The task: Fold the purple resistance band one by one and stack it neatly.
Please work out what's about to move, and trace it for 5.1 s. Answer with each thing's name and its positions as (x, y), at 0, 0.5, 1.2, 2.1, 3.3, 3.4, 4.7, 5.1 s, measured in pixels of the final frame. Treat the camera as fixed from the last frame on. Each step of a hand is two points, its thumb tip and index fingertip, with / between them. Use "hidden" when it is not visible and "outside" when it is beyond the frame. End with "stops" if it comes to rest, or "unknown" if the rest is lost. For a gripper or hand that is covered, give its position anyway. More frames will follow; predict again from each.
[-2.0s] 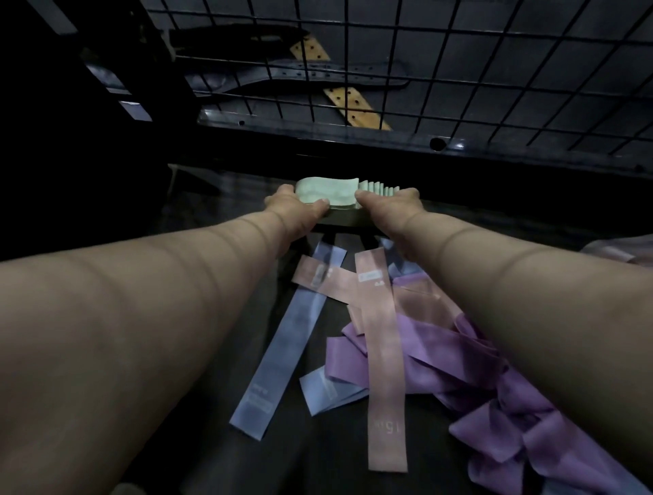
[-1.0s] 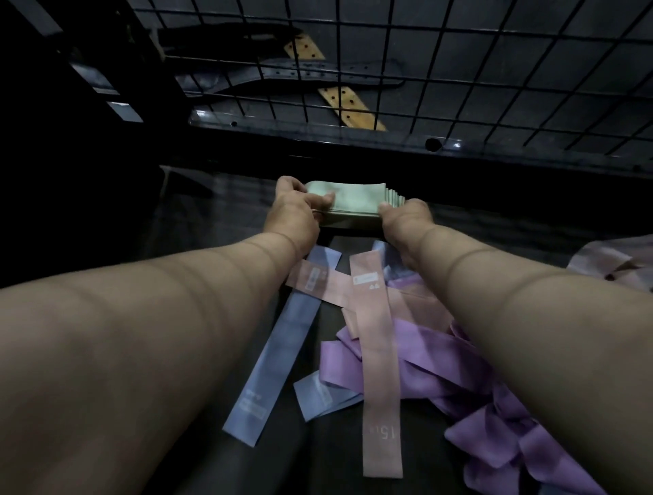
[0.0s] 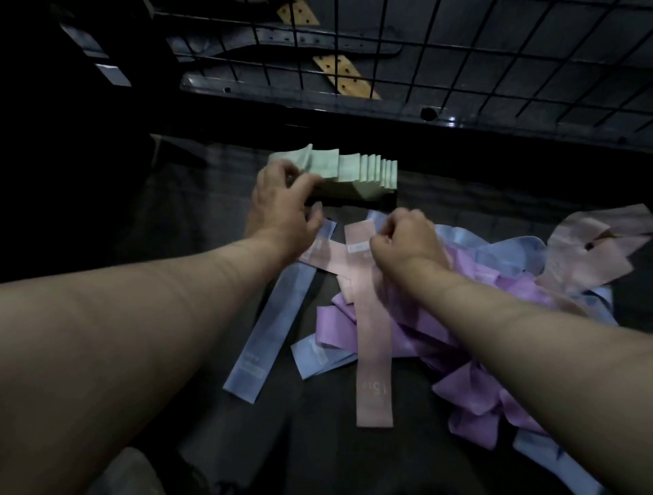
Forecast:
stack of folded green resistance bands: (340, 169) (315, 180) stops
purple resistance band: hidden hidden (477, 437) hidden hidden hidden outside outside
left hand: (317, 204)/(318, 184) (338, 293)/(335, 276) (403, 448)/(425, 454) unknown
right hand: (379, 235)/(381, 231) (398, 319)/(420, 290) outside/(539, 487) unknown

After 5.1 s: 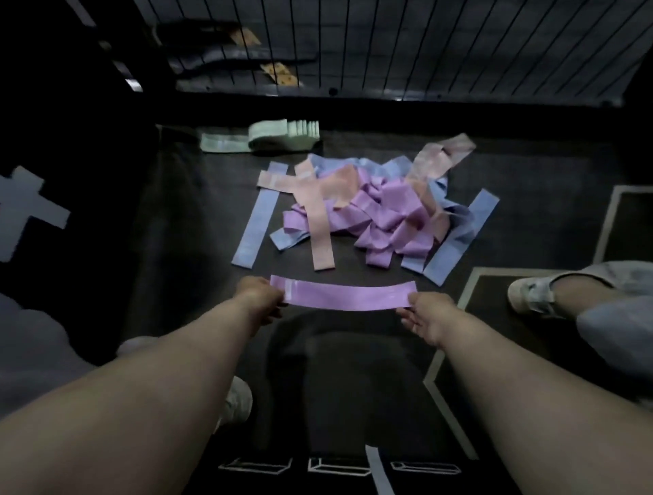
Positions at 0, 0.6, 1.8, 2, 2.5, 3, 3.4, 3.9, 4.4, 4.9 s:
purple resistance band: (344, 296) (344, 312) stops
purple resistance band: (380, 249) (380, 249) (381, 205) (396, 214) (414, 182) (334, 279) (396, 219) (384, 251) (399, 267) (333, 234)
left hand: (283, 293)/(283, 295) (281, 312)/(265, 313) (399, 272)/(398, 247) (401, 320)/(422, 309) (323, 263)/(329, 248) (343, 272)/(410, 248) (367, 301)/(389, 281) (373, 318)/(370, 316) (391, 244)/(389, 249) (238, 142)/(233, 121)
right hand: (411, 300)/(407, 295) (367, 265)/(363, 250) (531, 57)/(522, 77) (578, 94)/(582, 87) (633, 108)/(623, 94) (385, 305)/(373, 210) (444, 208)/(425, 215) (522, 157)/(484, 169) (418, 305)/(428, 197) (381, 317)/(385, 314)

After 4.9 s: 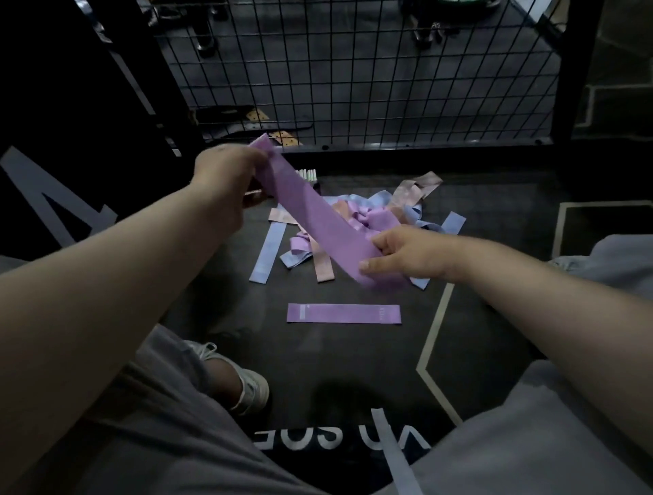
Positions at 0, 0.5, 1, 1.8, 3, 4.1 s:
purple resistance band: (324, 219) (342, 277) (343, 301) (342, 301) (348, 310) (348, 310)
purple resistance band: hidden hidden (395, 250) (395, 250) (392, 218) (369, 193)
left hand: (268, 165)/(265, 155) (280, 275)/(282, 273) (292, 315)/(291, 315) (294, 313)/(291, 311) (347, 249)/(344, 242) (348, 151)/(363, 122)
right hand: (357, 265)/(361, 269) (397, 290)/(402, 282) (396, 307)/(398, 308) (398, 309)/(402, 308) (397, 221)/(395, 209) (366, 89)/(361, 88)

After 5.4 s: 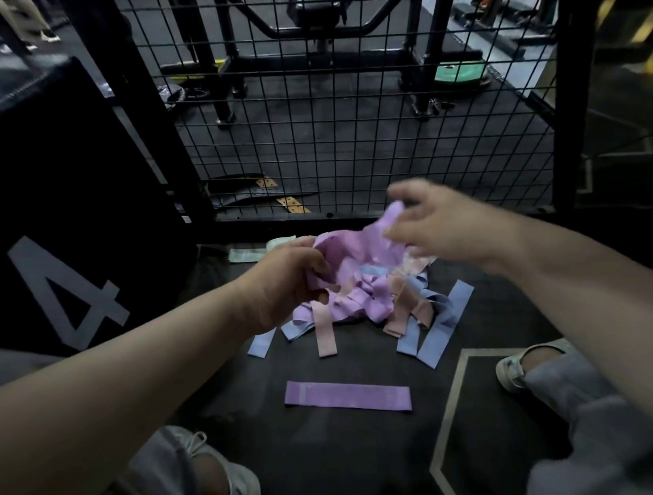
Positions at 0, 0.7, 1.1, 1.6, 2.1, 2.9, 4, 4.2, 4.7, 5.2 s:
purple resistance band: (359, 248) (369, 290) (343, 258) (351, 308) (344, 243) (364, 268) (384, 237) (362, 259) (350, 295) (354, 289)
left hand: (326, 274)/(342, 255) (331, 285)/(346, 275) (329, 258)/(335, 256) (322, 249)/(335, 249) (325, 258)/(346, 241) (356, 272)/(362, 277) (320, 253)/(322, 219) (332, 264)/(338, 210) (347, 260)/(336, 228) (344, 259)/(357, 255)
right hand: (382, 233)/(382, 192) (356, 240)/(345, 239) (385, 217)/(380, 231) (362, 232)/(357, 246) (362, 224)/(334, 212) (366, 190)/(368, 177) (445, 183)/(440, 178) (389, 214)/(394, 190) (334, 232)/(356, 238) (363, 211)/(363, 232)

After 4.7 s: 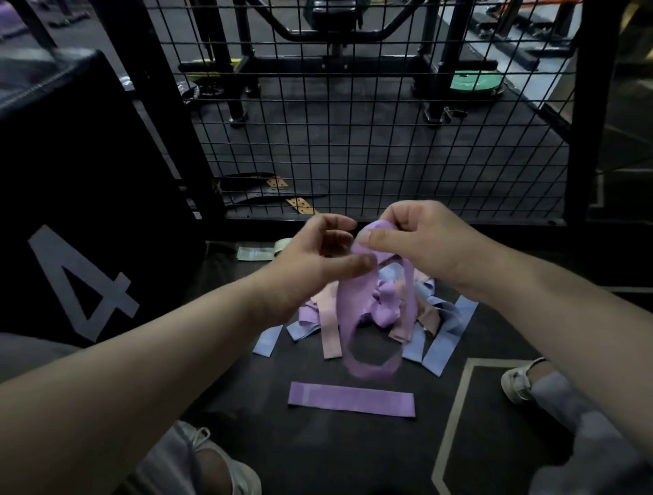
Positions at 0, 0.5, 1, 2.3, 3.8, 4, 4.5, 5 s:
purple resistance band: (365, 298) (372, 293) (365, 287) (388, 224) (329, 284) (346, 305) (366, 262) (352, 290)
left hand: (367, 264)/(354, 231) (364, 263)/(376, 259) (362, 245)/(366, 250) (348, 308)/(351, 302) (326, 271)/(362, 222) (317, 260)/(341, 232) (340, 214)/(341, 226) (366, 237)/(364, 238)
right hand: (355, 236)/(377, 243) (387, 216)/(386, 236) (361, 231)/(364, 227) (463, 129)/(452, 136) (373, 248)/(341, 235) (374, 245)/(360, 255) (377, 220)/(371, 224) (366, 212)/(354, 246)

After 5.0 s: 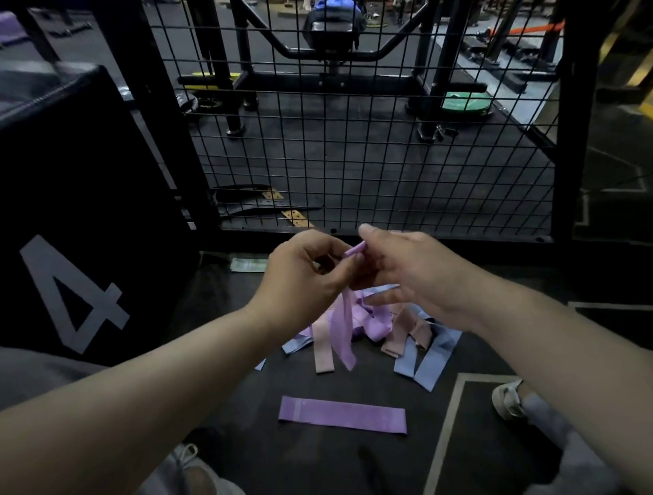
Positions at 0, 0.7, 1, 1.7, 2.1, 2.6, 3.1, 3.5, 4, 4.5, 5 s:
purple resistance band: (345, 306) (371, 302) (365, 310) (371, 281) (351, 315) (339, 389) (336, 395) (334, 393) (338, 391) stops
left hand: (359, 255)/(357, 256) (363, 300)/(374, 280) (371, 314)/(380, 307) (294, 320)/(284, 313) (276, 291)/(272, 291) (284, 399)/(282, 396) (288, 409)/(284, 408) (286, 408)/(270, 399) (294, 417)/(286, 391) (288, 397)/(279, 396) (321, 354)/(314, 347)
right hand: (359, 231)/(347, 263) (378, 236)/(374, 244) (395, 212)/(390, 222) (479, 225)/(467, 230) (440, 305)/(441, 312) (407, 401)/(408, 401) (399, 417)/(403, 420) (390, 428)/(398, 397) (387, 432)/(392, 399) (396, 398)/(404, 388) (375, 341)/(379, 333)

